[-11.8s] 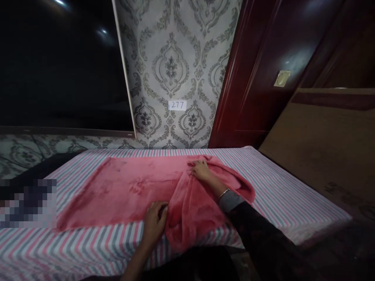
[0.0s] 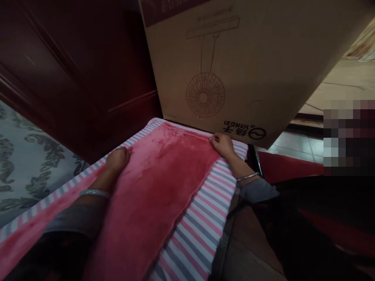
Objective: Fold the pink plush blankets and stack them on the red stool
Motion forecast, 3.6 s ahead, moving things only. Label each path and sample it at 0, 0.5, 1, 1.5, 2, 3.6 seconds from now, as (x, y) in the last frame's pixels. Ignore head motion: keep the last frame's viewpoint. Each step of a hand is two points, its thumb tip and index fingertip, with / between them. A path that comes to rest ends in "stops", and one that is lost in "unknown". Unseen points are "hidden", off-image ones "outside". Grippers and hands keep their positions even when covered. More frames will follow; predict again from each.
pink plush blanket: (138, 207) (142, 198) (156, 193) (153, 198) (73, 255) outside
left hand: (129, 151)/(125, 154) (142, 140)/(139, 144) (147, 135)/(147, 134) (162, 136)/(160, 131) (150, 270)/(159, 254) outside

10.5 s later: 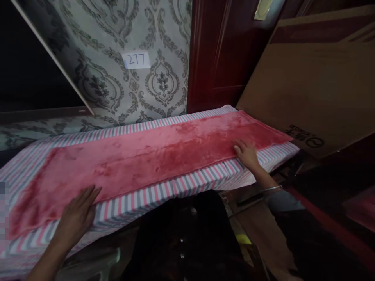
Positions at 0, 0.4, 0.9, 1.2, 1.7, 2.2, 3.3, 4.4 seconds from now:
left hand: (94, 205)/(100, 188) (138, 183)/(141, 170) (160, 162)/(163, 150) (150, 144)/(151, 137) (142, 140)/(140, 133) (125, 162)/(128, 152) (83, 169)/(79, 161) (118, 147)/(118, 141)
right hand: (235, 146)/(234, 142) (195, 160)/(190, 155) (171, 155)/(166, 148) (168, 140)/(165, 134) (168, 135)/(167, 130) (149, 156)/(143, 149) (120, 171)/(112, 164) (167, 144)/(166, 137)

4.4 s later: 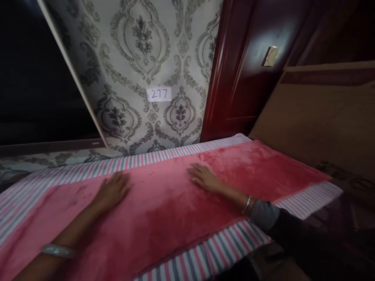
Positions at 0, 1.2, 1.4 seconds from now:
left hand: (132, 183)/(131, 175) (203, 159)/(200, 153) (203, 159)/(200, 153)
right hand: (191, 180)/(187, 170) (215, 150)/(215, 144) (232, 156)/(236, 150)

